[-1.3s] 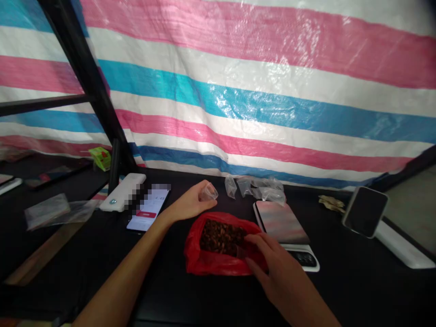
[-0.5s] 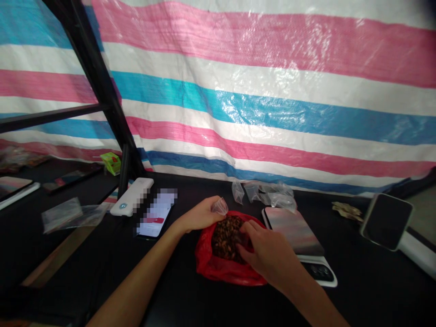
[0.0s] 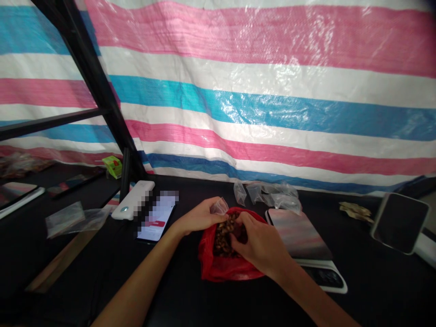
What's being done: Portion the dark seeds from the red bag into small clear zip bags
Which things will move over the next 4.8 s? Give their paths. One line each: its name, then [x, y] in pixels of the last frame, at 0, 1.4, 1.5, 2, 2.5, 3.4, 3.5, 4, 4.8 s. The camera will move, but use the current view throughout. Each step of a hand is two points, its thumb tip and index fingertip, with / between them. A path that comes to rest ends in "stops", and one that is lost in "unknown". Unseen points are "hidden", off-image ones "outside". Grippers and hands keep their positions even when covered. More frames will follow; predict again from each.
small clear zip bag with seeds: [219, 207] [231, 221] [229, 218] [231, 220] [233, 209] [221, 205] stops
small clear plastic scoop cup: [239, 233] [242, 220] [238, 218] [243, 218] [254, 213] [253, 228] [252, 226] [248, 229] [248, 229]
red plastic bag of dark seeds: [230, 245] [236, 247] [236, 247] [236, 247] [236, 247] [236, 243] [236, 241] [237, 242] [239, 242]
left hand: [232, 217]/[227, 215] [243, 230]/[244, 216] [244, 232]/[245, 215] [250, 235]/[248, 221] [243, 217]/[242, 209] [232, 210]/[228, 209] stops
right hand: [236, 234]/[238, 228] [247, 228]/[241, 213] [252, 227]/[238, 216] [256, 228]/[246, 216] [260, 224]/[258, 210] [258, 232]/[248, 222] [255, 231]/[247, 218] [251, 232]/[245, 225] [253, 231]/[243, 219]

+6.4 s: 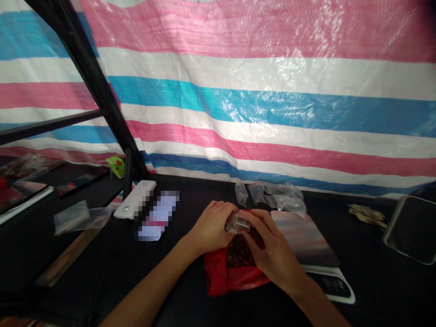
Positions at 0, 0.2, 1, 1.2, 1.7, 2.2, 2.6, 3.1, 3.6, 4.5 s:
small clear zip bag with seeds: [232, 223] [231, 224] [233, 215] [214, 197] [217, 212] [218, 210] [219, 211] [222, 211] [222, 210] [214, 202]
small clear plastic scoop cup: [242, 223] [241, 225] [257, 218] [258, 218] [257, 225] [250, 232] [245, 230] [245, 230] [247, 235] [255, 229]
red plastic bag of dark seeds: [238, 256] [238, 256] [238, 256] [238, 256] [239, 249] [238, 247] [232, 246] [231, 244] [230, 246] [235, 236]
left hand: [235, 230]/[238, 217] [239, 232]/[240, 220] [247, 223]/[242, 212] [226, 195]/[223, 195] [230, 225]/[220, 219] [223, 223]/[225, 215] [225, 224]/[227, 215] [229, 226]/[229, 215] [229, 223]/[230, 214] [220, 206]/[218, 207]
right hand: [246, 228]/[239, 214] [246, 232]/[239, 218] [262, 225]/[262, 214] [262, 220]/[258, 211] [270, 233]/[250, 214] [261, 238]/[242, 228] [253, 237]/[240, 226] [252, 234]/[238, 222] [251, 236]/[237, 230] [263, 231]/[250, 222]

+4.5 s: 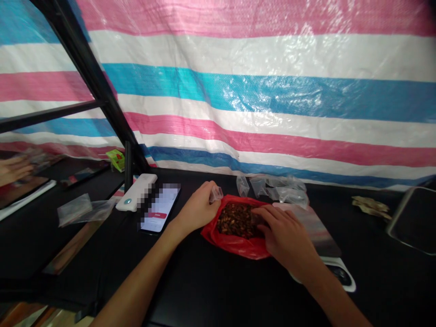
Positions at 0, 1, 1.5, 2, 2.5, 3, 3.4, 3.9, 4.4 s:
small clear zip bag with seeds: [216, 194] [213, 190] [233, 213] [236, 217] [228, 204] [240, 213] [235, 216] [237, 217] [245, 220]
small clear plastic scoop cup: [258, 221] [240, 224] [247, 208] [247, 217] [255, 206] [249, 216] [257, 222] [258, 222] hidden
left hand: [222, 198]/[220, 199] [223, 194]/[220, 192] [235, 214]/[237, 210] [247, 228]/[242, 215] [240, 206]/[233, 203] [242, 224]/[244, 204] [229, 221]/[241, 213] [232, 225]/[245, 214] [241, 240]/[259, 207]
right hand: [265, 222]/[252, 214] [243, 228]/[239, 222] [255, 218]/[255, 207] [246, 227]/[247, 209] [259, 216]/[261, 209] [249, 230]/[247, 214] [265, 226]/[254, 211] [261, 225]/[248, 209] [256, 226]/[250, 223]

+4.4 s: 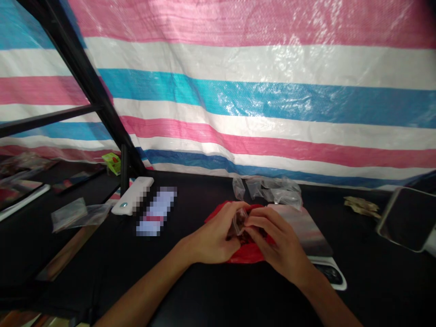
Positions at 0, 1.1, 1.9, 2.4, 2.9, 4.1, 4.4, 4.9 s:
small clear zip bag with seeds: [239, 223] [294, 225] [295, 229] [295, 229] [295, 229] [258, 216] [251, 222] [251, 225]
left hand: [236, 243]/[253, 210] [213, 204]/[223, 200] [203, 194]/[213, 195] [204, 193]/[212, 185] [204, 191]/[208, 179] stops
right hand: [250, 229]/[244, 226] [296, 201]/[289, 197] [299, 208]/[293, 203] [294, 210]/[287, 206] [294, 211]/[289, 200] [262, 223]/[255, 195] [252, 232]/[245, 202] [255, 231]/[238, 208]

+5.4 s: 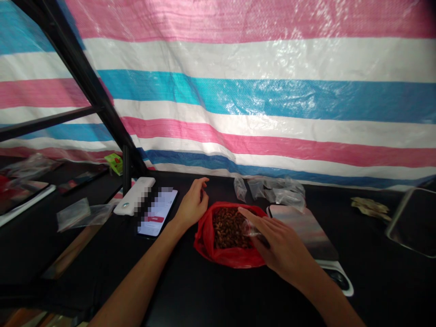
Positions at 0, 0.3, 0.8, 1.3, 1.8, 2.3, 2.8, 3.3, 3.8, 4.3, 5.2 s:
small clear zip bag with seeds: [251, 228] [252, 228] [291, 222] [300, 233] stops
white digital scale with steel top: [309, 246] [309, 246] [309, 246] [309, 246] [309, 246] [309, 246] [308, 245] [310, 258] stops
small empty clear zip bag: [290, 197] [290, 197] [290, 197] [290, 197] [290, 197] [290, 197] [290, 197] [290, 197] [290, 196] [243, 208] [207, 196]
left hand: [204, 193]/[210, 181] [205, 194]/[211, 182] [204, 193]/[210, 181] [204, 193]/[211, 183] [205, 194]/[212, 185] [204, 193]/[211, 185] [204, 193]/[211, 185] [204, 194]/[211, 186] [204, 193]/[211, 185] [240, 219]/[239, 191] [208, 186]/[213, 183]
right hand: [256, 233]/[239, 209] [253, 232]/[240, 210] [288, 220]/[278, 202] [306, 203]/[293, 202] [304, 204]/[290, 201] [316, 198]/[298, 200] [330, 198]/[307, 201] [321, 198]/[305, 200] [311, 199]/[297, 196] [269, 232]/[254, 214] [288, 229]/[289, 206]

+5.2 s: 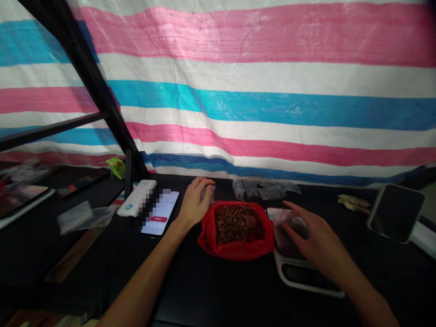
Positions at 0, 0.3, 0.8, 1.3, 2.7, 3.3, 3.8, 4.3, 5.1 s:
small clear zip bag with seeds: [293, 224] [265, 204] [229, 208] [231, 200] [234, 204] [234, 203] [235, 203] [236, 204] [202, 188]
small empty clear zip bag: [209, 193] [219, 193] stops
left hand: [209, 186]/[214, 183] [213, 190]/[217, 185] [232, 199]/[239, 196] [233, 198]/[240, 199] [235, 200]/[240, 201] [235, 198]/[237, 201] [232, 196]/[231, 196] [237, 201]/[236, 203] [208, 188]/[207, 176]
right hand: [283, 223]/[283, 203] [263, 206]/[265, 193] [233, 199]/[234, 191] [238, 196]/[238, 192] [241, 198]/[242, 190] [239, 197]/[244, 182] [243, 195]/[246, 185] [239, 199]/[242, 184] [251, 215]/[241, 214]

